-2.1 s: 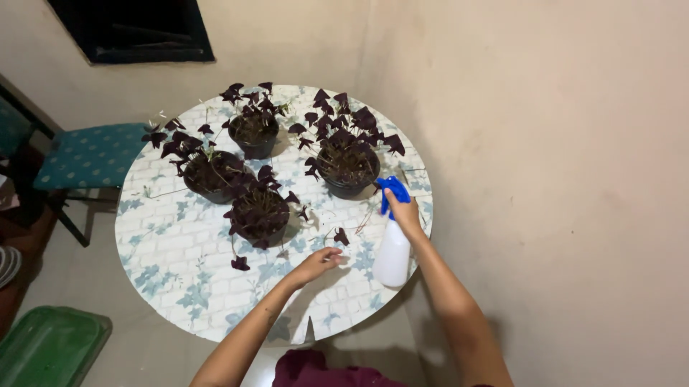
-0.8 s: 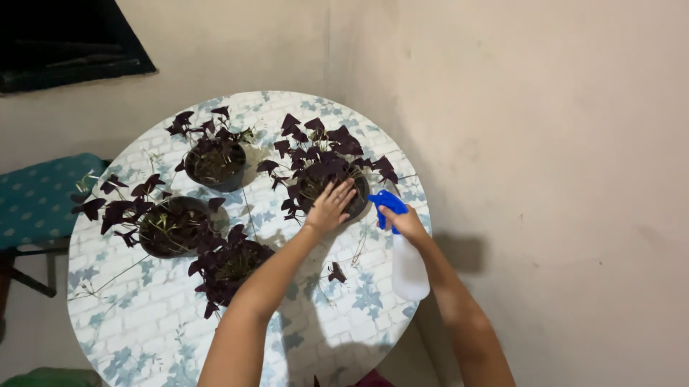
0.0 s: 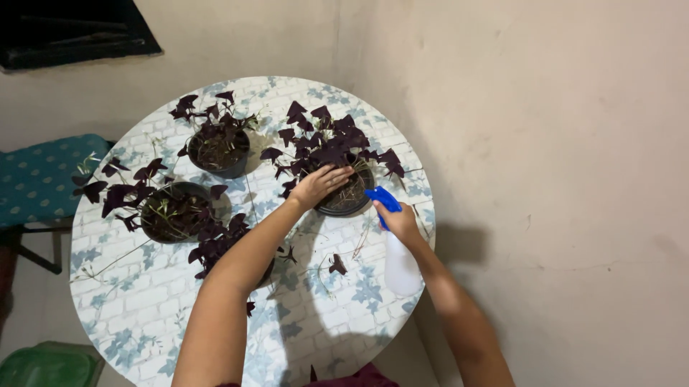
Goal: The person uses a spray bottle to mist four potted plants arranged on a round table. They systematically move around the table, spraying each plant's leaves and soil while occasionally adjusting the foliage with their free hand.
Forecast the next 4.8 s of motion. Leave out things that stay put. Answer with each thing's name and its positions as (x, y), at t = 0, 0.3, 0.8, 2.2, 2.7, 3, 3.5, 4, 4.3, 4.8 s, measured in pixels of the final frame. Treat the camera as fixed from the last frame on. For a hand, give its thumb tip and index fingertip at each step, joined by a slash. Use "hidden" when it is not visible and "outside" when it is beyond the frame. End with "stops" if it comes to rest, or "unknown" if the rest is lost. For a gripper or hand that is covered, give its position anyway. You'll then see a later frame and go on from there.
white spray bottle with blue nozzle: (399, 245) (396, 246) (389, 251) (390, 259) (388, 257) (388, 257) (388, 257) (388, 254) stops
left hand: (329, 194)/(347, 179) (329, 185)/(347, 174) (333, 201)/(352, 188) (338, 188)/(339, 183) (334, 194)/(338, 188) (335, 193)/(340, 184) (334, 197)/(338, 190) (331, 201)/(341, 192) (335, 207)/(346, 197) (335, 205)/(343, 190)
right hand: (371, 204)/(378, 217) (360, 215)/(367, 214) (356, 217)/(364, 228) (369, 217)/(372, 226) (367, 218)/(370, 224) (366, 218)/(369, 225) (368, 220)/(369, 225) (367, 217)/(368, 222) (366, 217)/(369, 223) (366, 210)/(370, 216)

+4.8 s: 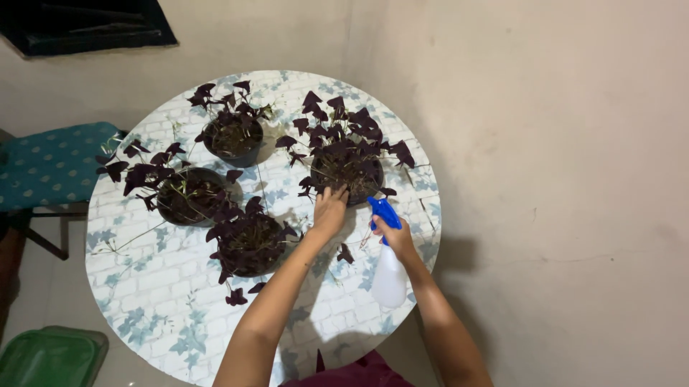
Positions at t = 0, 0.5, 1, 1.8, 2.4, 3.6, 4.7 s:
left hand: (340, 208)/(348, 193) (344, 201)/(351, 190) (341, 206)/(346, 185) (344, 203)/(351, 197) (347, 220)/(349, 193) (347, 216)/(342, 220) (342, 247)/(348, 232)

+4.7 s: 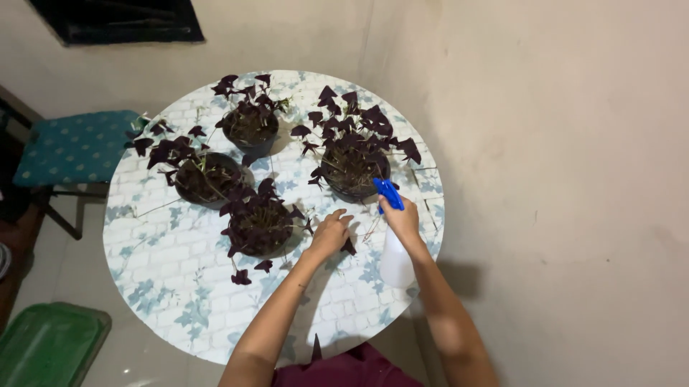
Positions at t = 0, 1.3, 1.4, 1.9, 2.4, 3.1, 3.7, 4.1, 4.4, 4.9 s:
white spray bottle with blue nozzle: (396, 239) (353, 284) (347, 281) (342, 269) (338, 260) (338, 268) (312, 255) (302, 260) (295, 260) (302, 264)
left hand: (346, 231)/(352, 217) (288, 293)/(296, 280) (286, 292)/(293, 279) (291, 280)/(297, 265) (287, 263)/(295, 247) (296, 224)/(308, 203) (286, 226)/(286, 198) (279, 228)/(281, 198) stops
right hand: (378, 198)/(380, 205) (316, 251)/(319, 255) (307, 253)/(313, 251) (306, 233)/(313, 240) (298, 228)/(306, 229) (303, 229)/(312, 231) (285, 212)/(296, 220) (279, 216)/(284, 228) (271, 213)/(281, 221) (276, 217)/(283, 229)

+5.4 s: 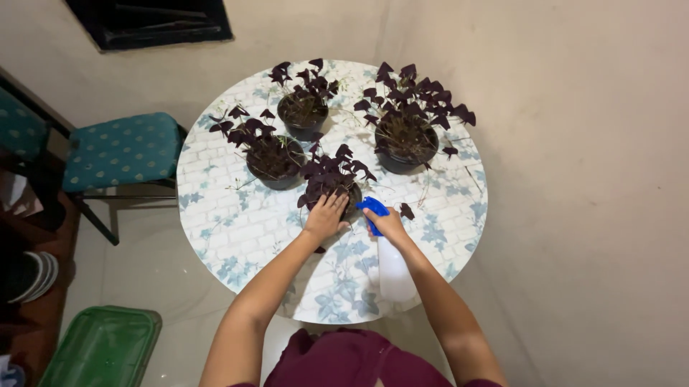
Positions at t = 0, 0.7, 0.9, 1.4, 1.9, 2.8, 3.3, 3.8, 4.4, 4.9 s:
white spray bottle with blue nozzle: (391, 253) (393, 241) (394, 239) (399, 246) (412, 265) (412, 273) (419, 275) (397, 259) stops
left hand: (350, 225)/(348, 196) (354, 224)/(353, 195) (355, 223)/(354, 195) (359, 238)/(357, 209) (325, 216)/(329, 209) (357, 223)/(354, 221) (376, 234)/(383, 215) (367, 216)/(373, 191) (357, 206)/(368, 186) (356, 206)/(369, 186)
right hand: (363, 211)/(366, 221) (362, 205)/(367, 214) (361, 206)/(367, 211) (366, 210)/(369, 218) (376, 233)/(380, 236) (379, 239)/(384, 242) (391, 233)/(393, 237) (381, 207)/(381, 223) (374, 211)/(375, 226) (377, 213)/(378, 230)

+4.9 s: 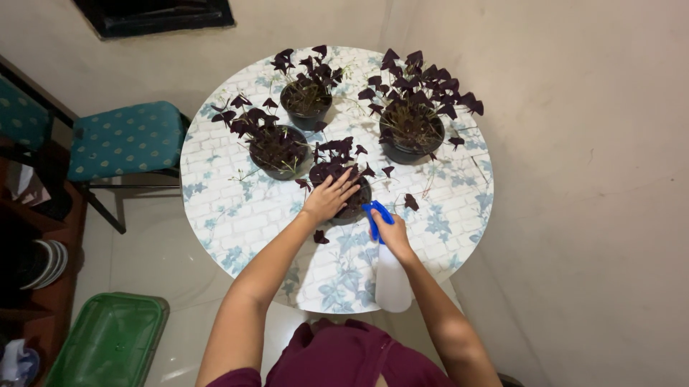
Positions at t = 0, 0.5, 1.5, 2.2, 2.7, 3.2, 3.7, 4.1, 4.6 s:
white spray bottle with blue nozzle: (390, 261) (390, 263) (385, 261) (366, 267) (275, 249) (216, 239) (230, 243) (270, 225) (288, 226)
left hand: (347, 204)/(360, 184) (345, 204)/(360, 183) (344, 196)/(361, 185) (352, 259)/(338, 222) (281, 244)/(271, 214) (232, 211)/(229, 198) (259, 211)/(259, 206) (305, 194)/(297, 198) (324, 198)/(318, 199)
right hand: (368, 212)/(369, 229) (364, 216)/(368, 234) (353, 216)/(359, 229) (346, 242)/(344, 228) (257, 251)/(275, 207) (254, 175)/(269, 159) (313, 152)/(327, 149) (339, 136)/(340, 137) (337, 143)/(336, 145)

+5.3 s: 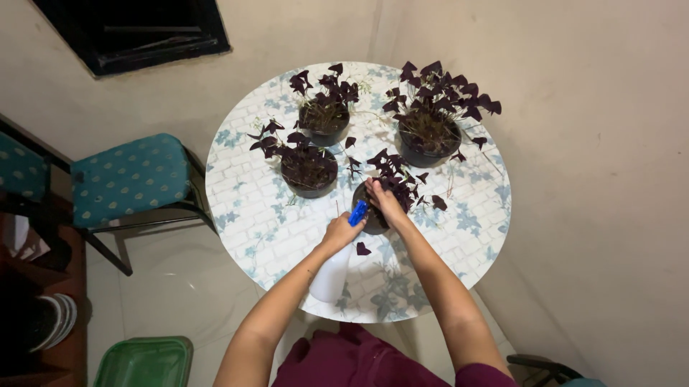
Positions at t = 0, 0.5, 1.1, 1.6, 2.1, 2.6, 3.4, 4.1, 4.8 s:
white spray bottle with blue nozzle: (337, 256) (335, 259) (307, 267) (258, 264) (209, 250) (250, 230) (259, 225) (265, 224) (261, 219)
left hand: (367, 222)/(355, 222) (370, 226)/(358, 227) (331, 234)/(322, 227) (284, 232)/(279, 224) (242, 228)/(240, 219) (282, 204)/(279, 198) (290, 200)/(290, 195) (297, 201)/(292, 196) (294, 196)/(288, 186)
right hand: (375, 177)/(367, 176) (375, 175)/(366, 175) (348, 210)/(343, 200) (311, 201)/(313, 181) (301, 195)/(301, 186) (317, 204)/(315, 181) (323, 202)/(322, 182) (323, 206)/(318, 185) (327, 194)/(325, 179)

